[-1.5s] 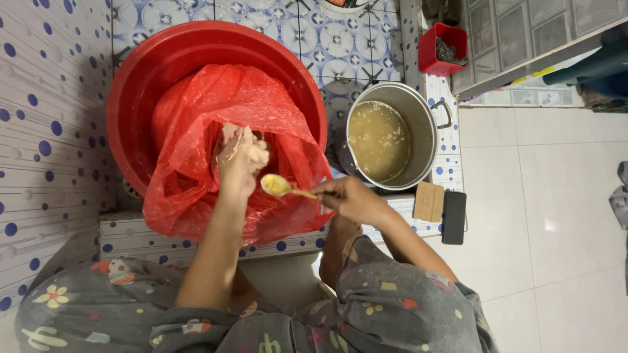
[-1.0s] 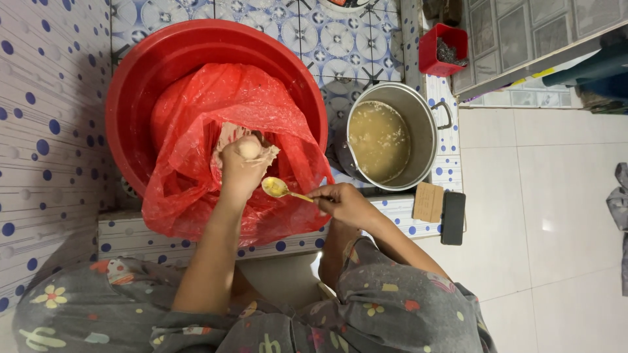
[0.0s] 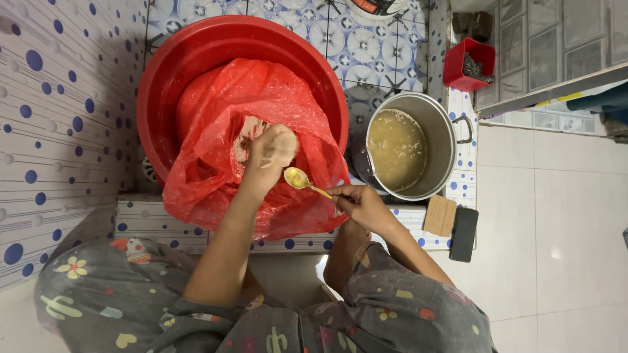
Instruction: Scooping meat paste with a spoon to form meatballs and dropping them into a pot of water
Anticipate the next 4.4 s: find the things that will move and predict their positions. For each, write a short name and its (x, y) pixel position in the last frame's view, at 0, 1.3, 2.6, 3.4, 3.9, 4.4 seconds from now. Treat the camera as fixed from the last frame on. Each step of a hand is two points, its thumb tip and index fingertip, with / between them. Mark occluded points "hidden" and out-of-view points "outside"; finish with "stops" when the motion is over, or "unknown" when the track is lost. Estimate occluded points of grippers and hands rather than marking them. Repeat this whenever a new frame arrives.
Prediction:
gold spoon: (312, 186) (319, 140) (391, 163) (314, 172) (307, 167) (304, 161)
handful of meat paste: (279, 145) (285, 155) (277, 149) (291, 149) (266, 142) (272, 144)
left hand: (289, 138)/(291, 144) (308, 164)/(298, 153) (288, 151)/(283, 157) (302, 158)/(300, 146) (251, 114)/(268, 132) (258, 126)/(276, 136)
right hand: (336, 200)/(326, 195) (350, 171)/(338, 158) (398, 173)/(395, 167) (337, 184)/(328, 179) (334, 185)/(323, 175) (330, 178)/(316, 164)

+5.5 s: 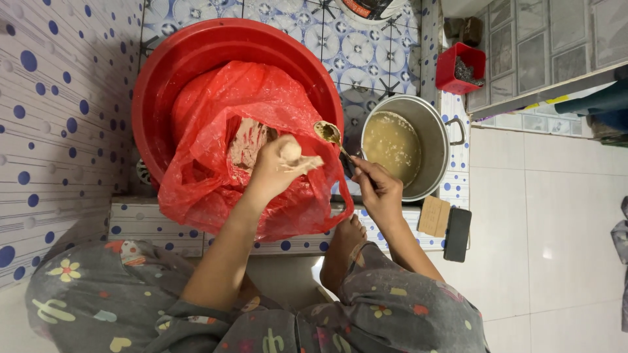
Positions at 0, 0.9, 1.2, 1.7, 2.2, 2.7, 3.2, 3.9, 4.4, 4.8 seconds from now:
gold spoon: (339, 146) (338, 146) (338, 147) (338, 147) (321, 150) (307, 172) (396, 154) (393, 168) (411, 164) (414, 163)
handful of meat paste: (291, 156) (293, 155) (293, 153) (288, 153) (292, 161) (279, 165) (265, 168) (255, 142) (250, 146) (246, 149)
pale meatball: hidden hidden hidden hidden (289, 153) (292, 162) (387, 141) hidden hidden hidden
left hand: (309, 163)/(304, 159) (306, 163)/(303, 156) (314, 164)/(310, 148) (305, 160)/(301, 158) (315, 166)/(304, 161) (298, 173)/(296, 164) (280, 176)/(274, 174) (263, 139)/(257, 132) (249, 137)/(245, 132) (247, 147)/(241, 145)
right hand: (357, 170)/(351, 159) (356, 171)/(350, 159) (356, 170)/(349, 160) (357, 171)/(351, 160) (351, 179)/(339, 168) (332, 189)/(323, 183) (404, 168)/(401, 162) (403, 177)/(399, 174) (420, 180)/(416, 173) (421, 180)/(418, 173)

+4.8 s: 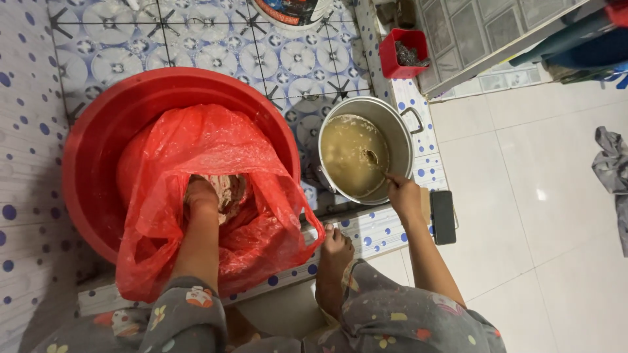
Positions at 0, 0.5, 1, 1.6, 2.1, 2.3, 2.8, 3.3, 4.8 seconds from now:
gold spoon: (379, 167) (365, 166) (358, 165) (357, 166) (362, 164) (361, 164) (360, 165) (358, 164) (237, 177)
handful of meat paste: (211, 191) (219, 199) (203, 203) (192, 207) (206, 204) (211, 204) (210, 205) (214, 207) (225, 200)
left hand: (211, 189)/(204, 188) (230, 207)/(226, 190) (203, 196)/(201, 188) (190, 194)/(175, 181) (211, 184)/(204, 176) (223, 188)/(209, 178) (205, 190)/(212, 195) (230, 195)/(220, 197) (244, 186)/(232, 186)
right hand: (390, 182)/(385, 175) (376, 180)/(373, 175) (372, 181)/(369, 174) (370, 181)/(367, 175) (372, 180)/(370, 174) (371, 180)/(370, 174) (370, 180)/(368, 174) (369, 180)/(366, 174) (279, 201)/(262, 193)

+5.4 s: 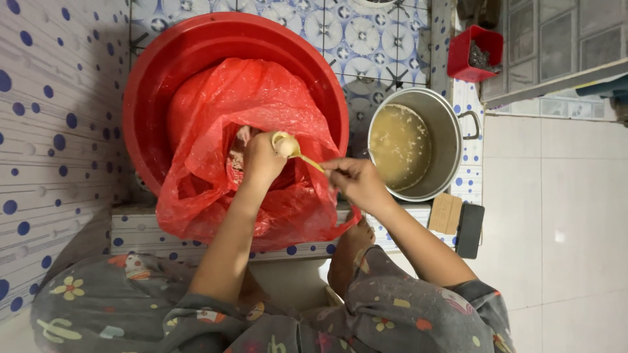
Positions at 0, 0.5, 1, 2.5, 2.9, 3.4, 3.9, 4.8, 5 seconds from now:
gold spoon: (301, 156) (403, 149) (387, 160) (402, 159) (403, 156) (402, 155) (401, 155) (404, 144) (391, 132)
handful of meat paste: (267, 152) (264, 147) (251, 145) (271, 155) (271, 158) (266, 159) (270, 161) stops
pale meatball: (286, 146) (394, 135) hidden hidden hidden hidden hidden hidden hidden
left hand: (286, 148)/(286, 147) (278, 149)/(274, 149) (258, 160)/(250, 155) (290, 152)/(276, 134) (297, 153)/(290, 141) (290, 151)/(281, 151) (286, 159)/(276, 163) (299, 157)/(287, 156) (295, 154)/(293, 150)
right hand: (329, 174)/(320, 165) (409, 164)/(408, 159) (399, 169)/(393, 163) (414, 173)/(408, 166) (412, 172)/(410, 165) (412, 172)/(409, 165) (413, 173)/(409, 165) (414, 166)/(413, 156) (406, 160)/(402, 147)

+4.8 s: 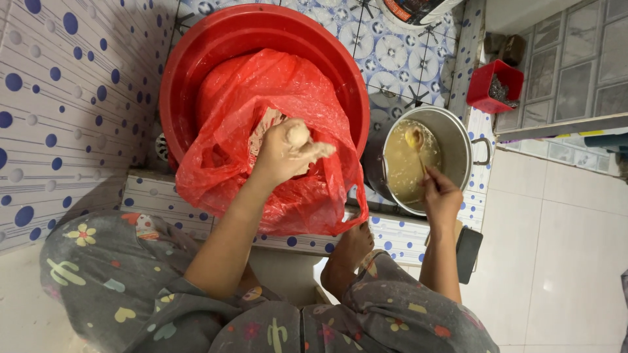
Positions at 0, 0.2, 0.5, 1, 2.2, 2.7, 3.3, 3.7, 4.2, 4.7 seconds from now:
gold spoon: (420, 156) (412, 140) (350, 136) (320, 152) (413, 149) (335, 174) (329, 184) (335, 181) stops
handful of meat paste: (299, 144) (301, 147) (303, 146) (294, 152) (299, 151) (304, 145) (284, 139) (292, 142) (293, 149) (298, 148)
left hand: (324, 147)/(313, 144) (320, 143)/(319, 140) (324, 152)/(315, 137) (310, 145)/(307, 145) (314, 142)/(301, 146) (304, 127)/(304, 119) (297, 129)/(291, 121) (302, 130)/(300, 134) (313, 144)/(300, 138) (318, 139)/(312, 127)
right hand: (426, 178)/(426, 169) (422, 168)/(420, 156) (372, 172)/(361, 155) (340, 177)/(331, 166) (421, 171)/(420, 163) (356, 190)/(347, 182) (353, 201)/(344, 194) stops

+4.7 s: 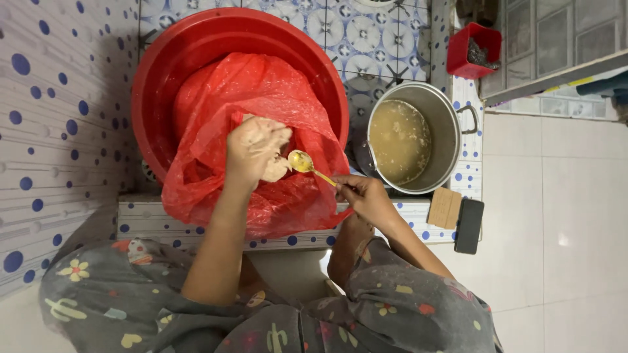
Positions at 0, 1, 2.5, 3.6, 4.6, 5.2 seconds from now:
gold spoon: (316, 172) (314, 171) (314, 157) (334, 160) (321, 172) (322, 167)
pale meatball: hidden (259, 141) (298, 146) hidden hidden hidden
left hand: (286, 137)/(279, 126) (283, 144)/(275, 146) (284, 147)/(280, 148) (283, 127)/(270, 136) (284, 126)/(270, 138) (287, 141)/(279, 134)
right hand: (336, 189)/(327, 182) (337, 191)/(328, 182) (341, 174)/(331, 164) (356, 181)/(349, 171) (342, 189)/(334, 181) (343, 187)/(337, 177)

